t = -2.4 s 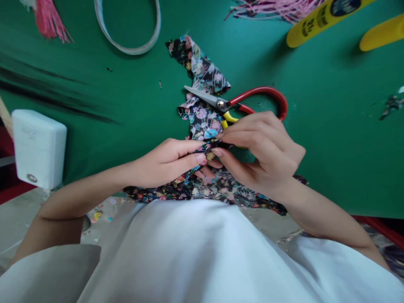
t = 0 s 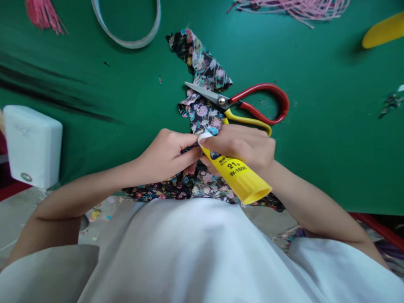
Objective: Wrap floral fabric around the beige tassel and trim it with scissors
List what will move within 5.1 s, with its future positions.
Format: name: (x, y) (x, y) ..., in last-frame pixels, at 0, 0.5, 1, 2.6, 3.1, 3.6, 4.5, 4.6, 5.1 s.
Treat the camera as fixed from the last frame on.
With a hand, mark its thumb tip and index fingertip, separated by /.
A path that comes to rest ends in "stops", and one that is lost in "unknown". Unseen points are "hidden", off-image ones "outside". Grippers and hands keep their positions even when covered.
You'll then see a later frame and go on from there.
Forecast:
yellow glue stick: (234, 170) (320, 148) (261, 150) hidden hidden outside stops
red and yellow handled scissors: (237, 109) (237, 109) (237, 109) (237, 109) (237, 109) (237, 109) (295, 74) (286, 76) (300, 115)
floral fabric strip wrapped around tassel: (191, 154) (192, 151) (196, 155) (192, 158) (191, 160) (191, 161) (177, 153) (176, 156) (162, 160)
jagged floral fabric scrap: (203, 79) (203, 79) (203, 79) (203, 79) (203, 79) (203, 79) (203, 79) (203, 79) (204, 110)
left hand: (200, 149)/(195, 164) (205, 145)/(206, 158) (209, 149)/(200, 163) (207, 134)/(215, 149) (211, 152)/(209, 166) (210, 143)/(206, 162) (202, 132)/(188, 149) (205, 139)/(189, 154) (189, 113)/(180, 138)
right hand: (198, 160)/(201, 149) (247, 133)/(256, 112) (219, 148)/(221, 139) unknown

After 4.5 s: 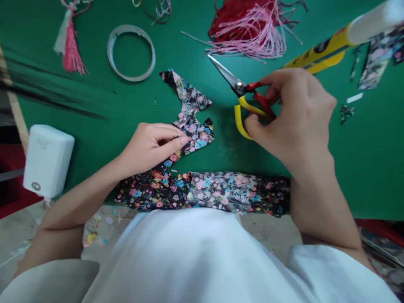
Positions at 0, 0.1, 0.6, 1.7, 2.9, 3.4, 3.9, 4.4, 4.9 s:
red and yellow handled scissors: (247, 95) (243, 96) (241, 115) stops
floral fabric strip wrapped around tassel: (169, 158) (169, 161) (155, 161) (167, 158) (180, 186) (197, 172) (198, 159) (207, 140) (207, 146)
jagged floral fabric scrap: (191, 109) (191, 109) (189, 121) (338, 119) (351, 153) stops
left hand: (189, 139)/(180, 155) (191, 145)/(181, 160) (171, 122)/(169, 143) (176, 128)/(191, 136) (199, 155)/(195, 190) (202, 172)/(188, 169) (199, 162)/(190, 160) (177, 138)/(167, 149) (174, 136)/(161, 152)
right hand: (256, 116)/(254, 88) (255, 115)/(250, 89) (190, 150)/(190, 105) (342, 106)/(341, 100) (195, 176)/(211, 185) (214, 170)/(216, 158) (212, 157)/(233, 161) (244, 135)/(250, 142) (239, 143)/(244, 149)

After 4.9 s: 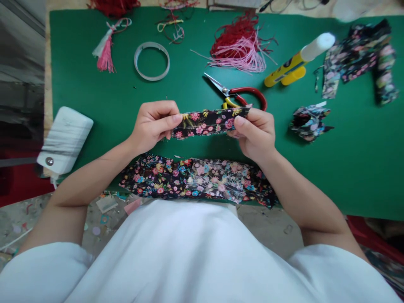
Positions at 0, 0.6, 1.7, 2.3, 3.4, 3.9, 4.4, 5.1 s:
red and yellow handled scissors: (234, 95) (234, 95) (234, 95) (234, 95) (236, 100) (236, 115) (221, 137) (222, 148)
floral fabric strip wrapped around tassel: (210, 123) (210, 116) (207, 124) (205, 130) (185, 139) (180, 141) (178, 143) (178, 145)
left hand: (185, 112)/(173, 127) (174, 97)/(171, 118) (187, 125)/(177, 135) (191, 137)/(191, 143) (199, 118)/(200, 123) (198, 121)/(195, 124) (192, 124)/(196, 131) (199, 129)/(196, 139)
right hand: (234, 118)/(239, 132) (237, 113)/(237, 130) (235, 117)/(235, 133) (232, 120)/(232, 136) (232, 114)/(240, 101) (216, 129)/(239, 124) (205, 156)/(222, 135) (206, 162)/(225, 147)

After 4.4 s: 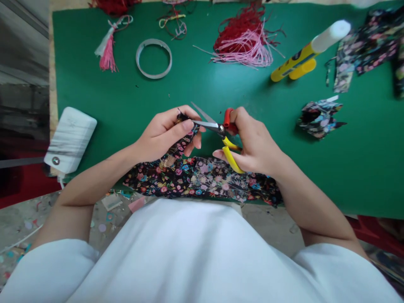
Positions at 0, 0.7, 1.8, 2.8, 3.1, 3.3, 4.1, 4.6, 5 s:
red and yellow handled scissors: (226, 136) (227, 146) stops
left hand: (196, 122)/(200, 129) (203, 127)/(200, 137) (206, 128)/(199, 138) (204, 130)/(199, 139) (205, 131)/(199, 139) (204, 130)/(199, 138) (201, 130)/(199, 137) (203, 129)/(199, 138) (202, 126)/(201, 137)
right hand: (209, 154)/(226, 133) (210, 160)/(229, 145) (220, 157)/(231, 155) (218, 157)/(231, 154) (217, 157)/(230, 153) (216, 158)/(230, 153) (215, 155)/(229, 153) (217, 155)/(229, 154) (219, 156)/(227, 154)

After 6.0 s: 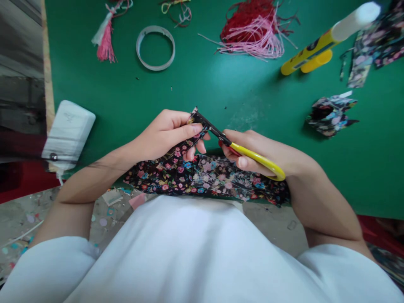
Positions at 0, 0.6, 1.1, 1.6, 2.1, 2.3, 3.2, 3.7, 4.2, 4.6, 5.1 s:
red and yellow handled scissors: (234, 146) (233, 146) (233, 146) (235, 145) (235, 145) (235, 145) (234, 144) (235, 144) (235, 145) (234, 145) (251, 109)
floral fabric strip wrapped around tassel: (186, 143) (185, 143) (185, 143) (185, 142) (185, 142) (185, 142) (185, 142) (185, 142) (185, 142) (186, 142) (189, 104)
left hand: (212, 127)/(206, 139) (211, 127)/(206, 138) (208, 126)/(205, 138) (211, 125)/(207, 137) (212, 125)/(208, 138) (213, 125)/(208, 138) (212, 125)/(207, 139) (212, 125)/(207, 139) (212, 125)/(207, 138) (214, 121)/(208, 138) (238, 55)/(220, 93)
right hand: (236, 165)/(233, 156) (232, 161)/(231, 155) (233, 160)/(231, 156) (235, 159)/(230, 155) (237, 159)/(230, 155) (238, 160)/(229, 155) (238, 159)/(229, 154) (237, 160)/(228, 155) (238, 158)/(229, 156) (253, 153)/(229, 162) (268, 105)/(242, 136)

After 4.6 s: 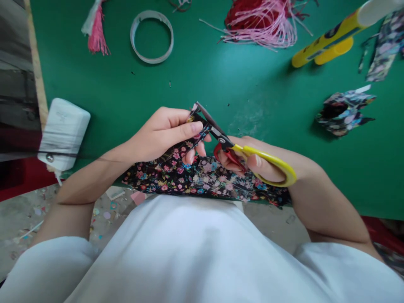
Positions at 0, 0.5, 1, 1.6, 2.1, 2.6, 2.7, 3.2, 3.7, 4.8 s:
red and yellow handled scissors: (235, 149) (255, 111) (253, 118) (252, 123) (249, 122) stops
floral fabric strip wrapped around tassel: (184, 146) (187, 106) (195, 120) (195, 123) (194, 124) (194, 122) stops
left hand: (214, 125)/(207, 141) (243, 50)/(221, 93) (227, 84)/(222, 112) (225, 95)/(220, 119) (218, 97)/(220, 117) (217, 96)/(219, 116) (217, 96)/(219, 115) (221, 94)/(216, 120) (220, 96)/(217, 118) (221, 91)/(217, 119)
right hand: (256, 162)/(230, 165) (276, 108)/(244, 139) (280, 116)/(243, 142) (266, 125)/(242, 140) (260, 126)/(239, 138) (259, 127)/(237, 138) (258, 128)/(237, 138) (272, 123)/(239, 142) (258, 128)/(237, 138) (257, 130)/(239, 141)

